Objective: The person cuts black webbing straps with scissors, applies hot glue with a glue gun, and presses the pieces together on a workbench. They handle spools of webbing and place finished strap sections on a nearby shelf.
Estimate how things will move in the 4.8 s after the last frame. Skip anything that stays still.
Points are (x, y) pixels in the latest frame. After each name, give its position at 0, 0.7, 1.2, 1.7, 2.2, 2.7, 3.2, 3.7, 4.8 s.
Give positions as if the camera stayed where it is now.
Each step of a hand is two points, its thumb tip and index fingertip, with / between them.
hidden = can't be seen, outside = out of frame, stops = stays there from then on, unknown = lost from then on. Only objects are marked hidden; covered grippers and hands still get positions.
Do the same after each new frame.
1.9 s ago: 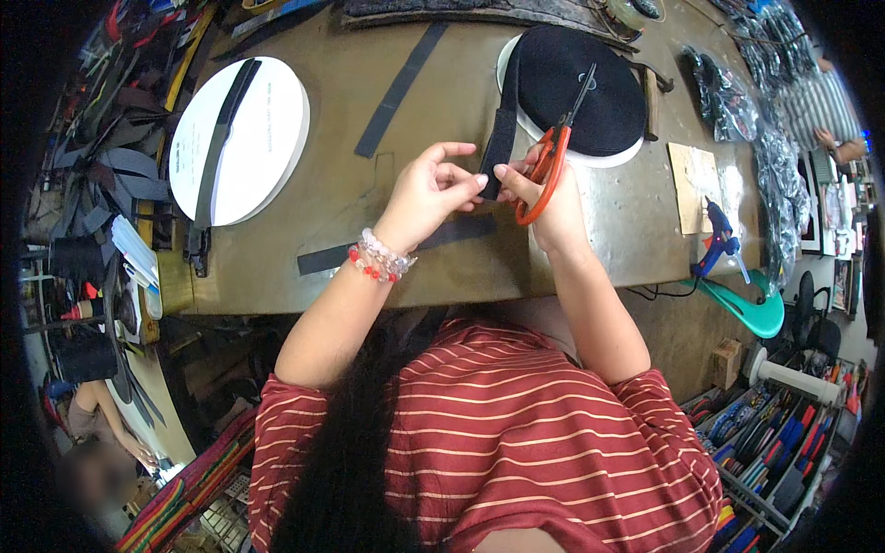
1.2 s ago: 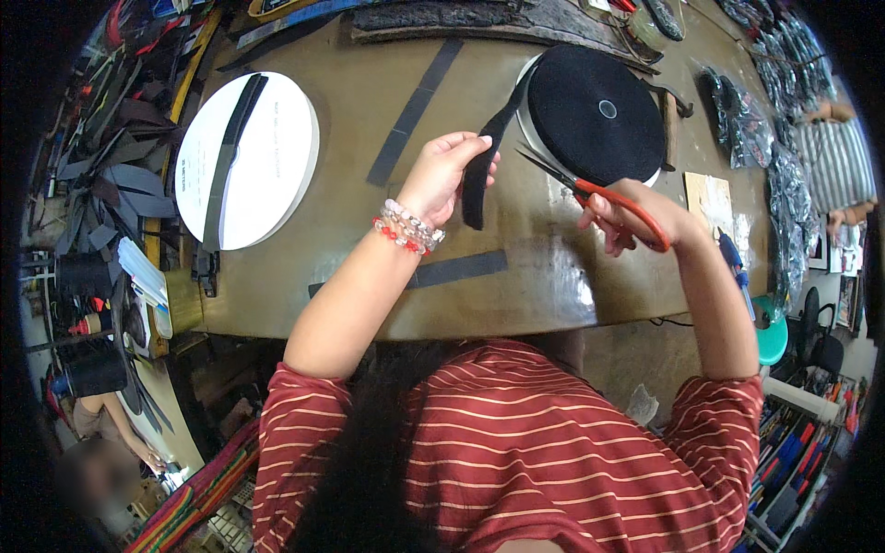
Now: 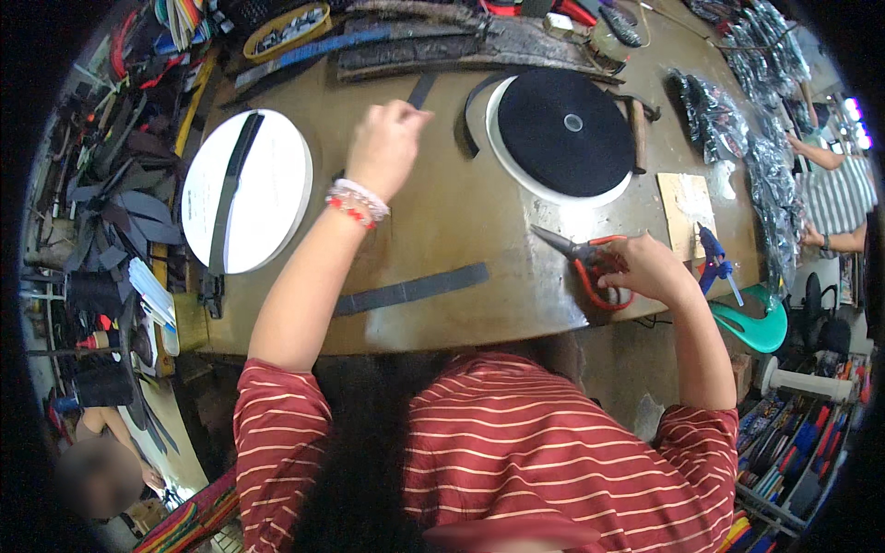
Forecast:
black tape roll on white disc: (568, 129) (566, 126) (551, 128) (556, 129) (556, 129) (525, 124) (741, 173) (732, 245) (735, 260)
short black velcro piece: (407, 182) (364, 163) stops
left hand: (421, 134)/(431, 122) (514, 168)/(517, 151) (491, 152)/(475, 130) (448, 149)/(424, 120) (405, 167)/(413, 150) (459, 100)/(450, 97) (623, 89)/(613, 91) (429, 191)/(437, 173) (407, 288)/(406, 260)
right hand: (602, 278)/(617, 256) (580, 156)/(592, 136) (585, 120)/(608, 112) (615, 173)/(622, 165) (627, 177)/(634, 178) (579, 147)/(586, 161) (775, 228)/(767, 212) (739, 276)/(742, 278) (746, 239)/(742, 226)

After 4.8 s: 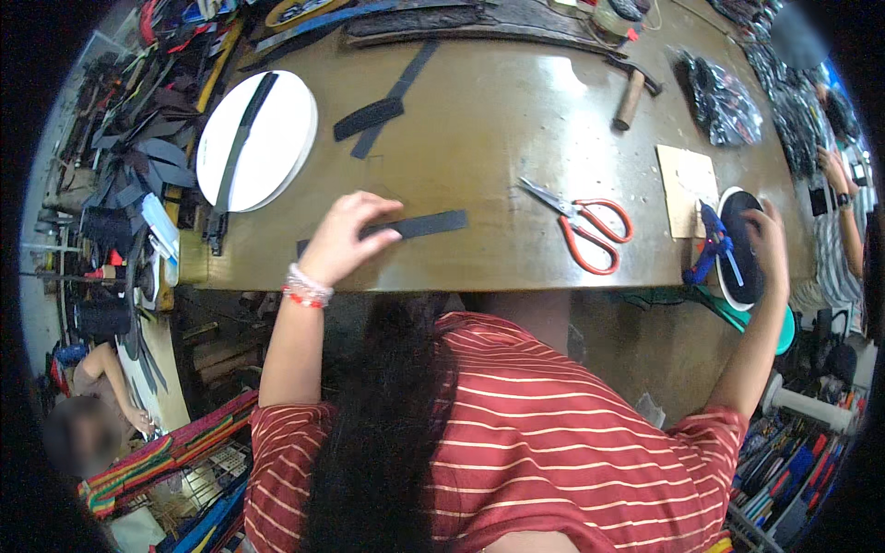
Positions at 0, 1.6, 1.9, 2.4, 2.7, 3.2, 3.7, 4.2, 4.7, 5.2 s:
blue glue gun: (712, 242) (712, 242) (712, 242) (727, 193) (575, 169) (551, 171) (593, 183) (557, 212) (701, 196) (716, 233)
long gray webbing strap: (397, 94) (476, 181) (471, 182) (474, 176) (464, 177) (463, 178) (472, 176) stops
long gray webbing strap: (387, 231) (422, 215) (472, 210) stops
short black velcro piece: (368, 118) (368, 118) (368, 118) (368, 118) (368, 118) (368, 118) (368, 118) (368, 118) (368, 118) (420, 111)
left hand: (393, 235)/(395, 208) (464, 269)/(470, 230) (512, 257)/(510, 196) (501, 231)/(492, 172) (483, 203)/(482, 159) (467, 210)/(481, 191) (474, 209)/(478, 193) (474, 207)/(477, 191) (470, 196)/(470, 183) (408, 114)/(417, 91)
right hand: (755, 228)/(750, 215) (553, 218)/(539, 197) (646, 221)/(657, 219) (717, 206)/(733, 209) (567, 193)/(581, 171) (543, 191)/(570, 181) (583, 198)/(614, 189) (553, 232)/(582, 218) (676, 211)/(685, 212) (654, 249)/(671, 244)

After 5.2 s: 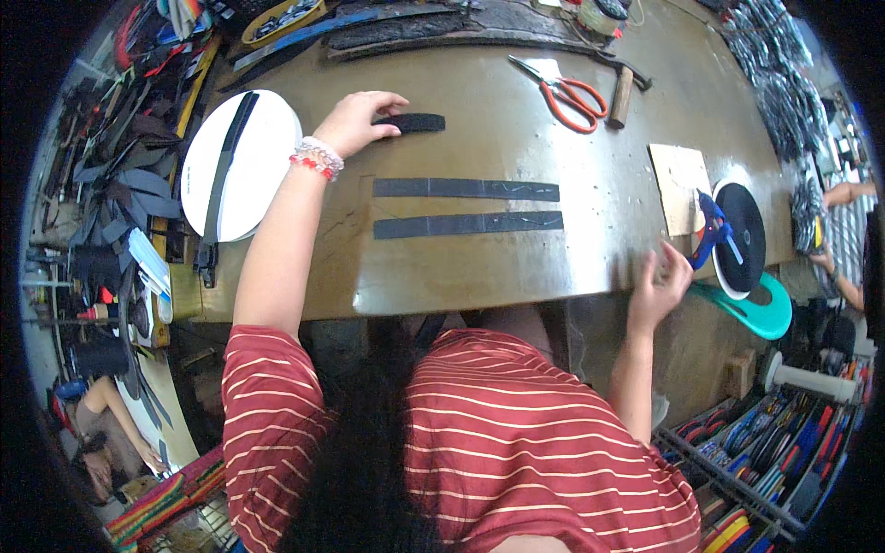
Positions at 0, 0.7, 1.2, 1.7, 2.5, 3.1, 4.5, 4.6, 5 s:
short black velcro piece: (408, 123) (518, 183) (522, 189) stops
short black velcro piece: (408, 126) (408, 126) (408, 126) (408, 126) (408, 126) (518, 211) (496, 220) (524, 216) (514, 224)
left hand: (395, 127)/(404, 103) (486, 181)/(491, 162) (450, 206)/(471, 189) (455, 208)/(485, 188) (450, 162)/(460, 148) (498, 222)/(509, 193) (468, 244)/(485, 225) (464, 242)/(487, 224) (456, 235)/(461, 212)
right hand: (652, 248)/(668, 242) (550, 180)/(555, 179) (553, 184)/(558, 182) (552, 182)/(558, 180) (561, 208)/(550, 193) (553, 198)/(551, 192) (522, 229)/(521, 210) (520, 242)/(516, 220) (525, 233)/(519, 209)

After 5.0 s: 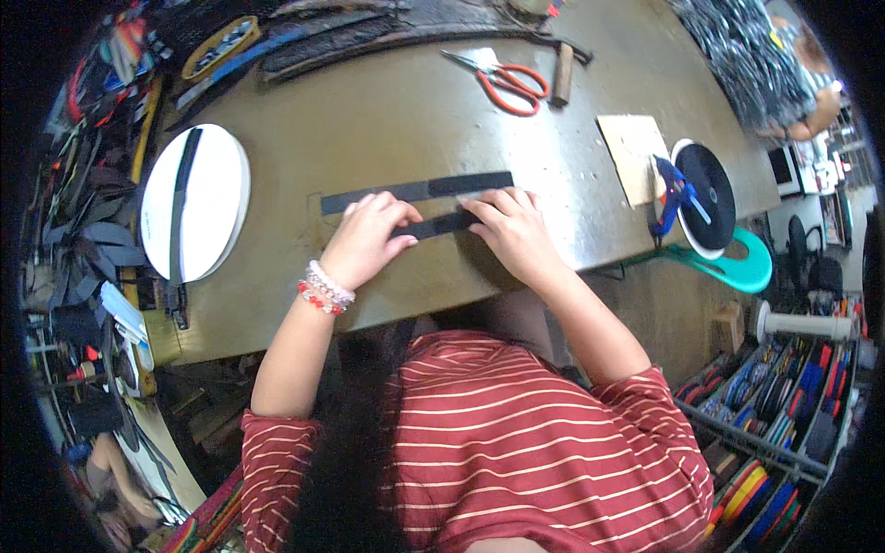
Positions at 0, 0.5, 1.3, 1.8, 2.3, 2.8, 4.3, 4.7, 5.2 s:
black tape roll on white disc: (705, 196) (705, 196) (705, 196) (715, 173) (720, 170) stops
wooden-handled hammer: (563, 72) (563, 72) (563, 72) (563, 72) (563, 72) (563, 72) (563, 72) (558, 72) (651, 118)
long gray webbing strap: (416, 189) (419, 205) (363, 188) (346, 195) stops
long gray webbing strap: (427, 228) (427, 223) (364, 193) (352, 203) stops
short black velcro piece: (470, 182) (459, 200) (403, 158) (387, 164) stops
short black velcro piece: (467, 218) (462, 214) (405, 164) (393, 166) stops
left hand: (411, 239)/(412, 215) (437, 220)/(430, 195) (353, 205)/(342, 189) outside (265, 249)/(271, 238) (352, 344)/(356, 349) unknown
right hand: (480, 226)/(470, 203) (481, 212)/(477, 184) (621, 189)/(629, 161) (696, 191)/(706, 167) (641, 77)/(626, 45) (509, 243)/(493, 193) (806, 384)/(802, 341) (551, 66)/(572, 50) (647, 105)/(640, 84)

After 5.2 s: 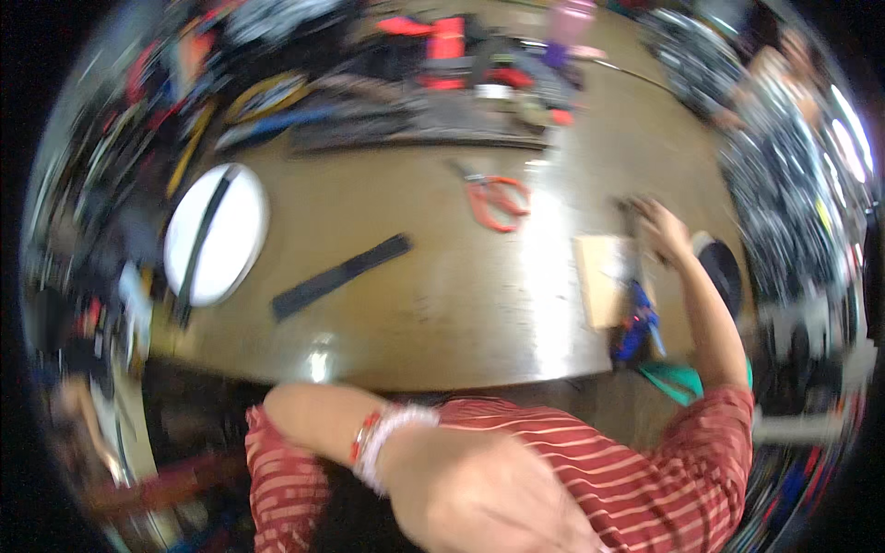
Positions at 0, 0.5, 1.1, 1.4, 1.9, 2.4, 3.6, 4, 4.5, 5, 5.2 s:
white spool of black tape: (217, 234) (220, 236) (224, 224) (416, 98) (472, 267) (481, 274) (468, 275) (517, 256) (488, 276) (487, 290) (490, 285)
wooden-handled hammer: (637, 235) (660, 253) stops
bunch of gray straps with black ends: (203, 232) (206, 228) (195, 225) (214, 238) (223, 248) stops
left hand: outside (206, 239)/(185, 231) (193, 252)/(180, 253) (210, 251)/(197, 246) (401, 250)/(423, 237) (431, 290)/(429, 256) (415, 231)/(415, 178) (495, 312)/(457, 242) (445, 281)/(447, 258) (435, 302)/(428, 292) (440, 327)/(435, 321)
right hand: (640, 220)/(636, 197) (481, 195)/(469, 169) (259, 183)/(273, 180) (515, 117)/(506, 109) (511, 315)/(546, 255) (537, 274)/(515, 276) (519, 326)/(500, 297) (549, 269)/(564, 224) (522, 302)/(514, 269) (480, 305)/(466, 286) (497, 289)/(486, 276)

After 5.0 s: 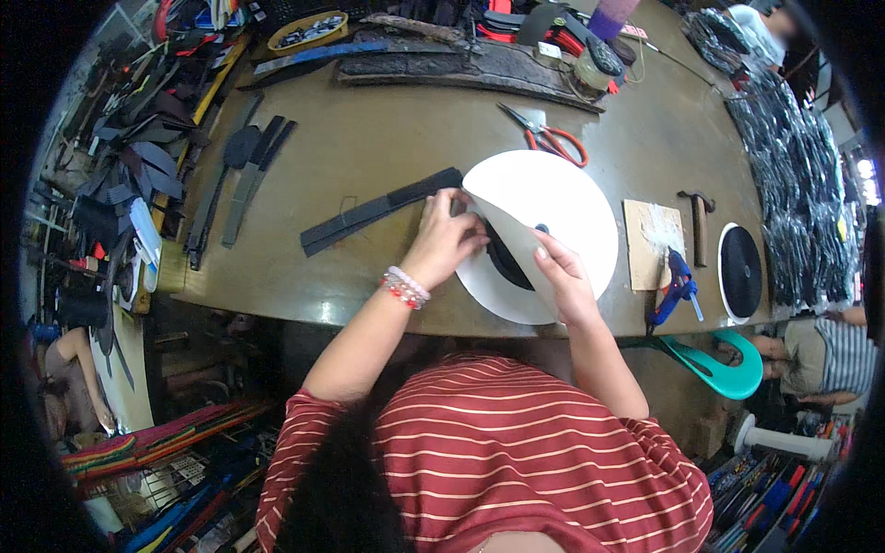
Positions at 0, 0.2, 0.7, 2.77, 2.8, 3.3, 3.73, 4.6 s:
white spool of black tape: (538, 236) (537, 235) (537, 237) (654, 124) (654, 124) (675, 137) stops
wooden-handled hammer: (700, 228) (700, 228) (700, 228) (712, 249) (716, 255) (709, 266) stops
left hand: (482, 244)/(475, 234) (487, 269)/(483, 263) (437, 80)/(429, 80) (541, 179)/(536, 181) (543, 183)/(538, 185) (499, 206)/(496, 209) (510, 189)/(505, 177) (514, 181)/(504, 170)
right hand: (535, 249)/(519, 229) (548, 237)/(535, 225) (548, 238)/(536, 228) (689, 253)/(698, 244) (690, 243)/(697, 235) (644, 135)/(661, 142) (529, 183)/(522, 169) (524, 182)/(525, 180)

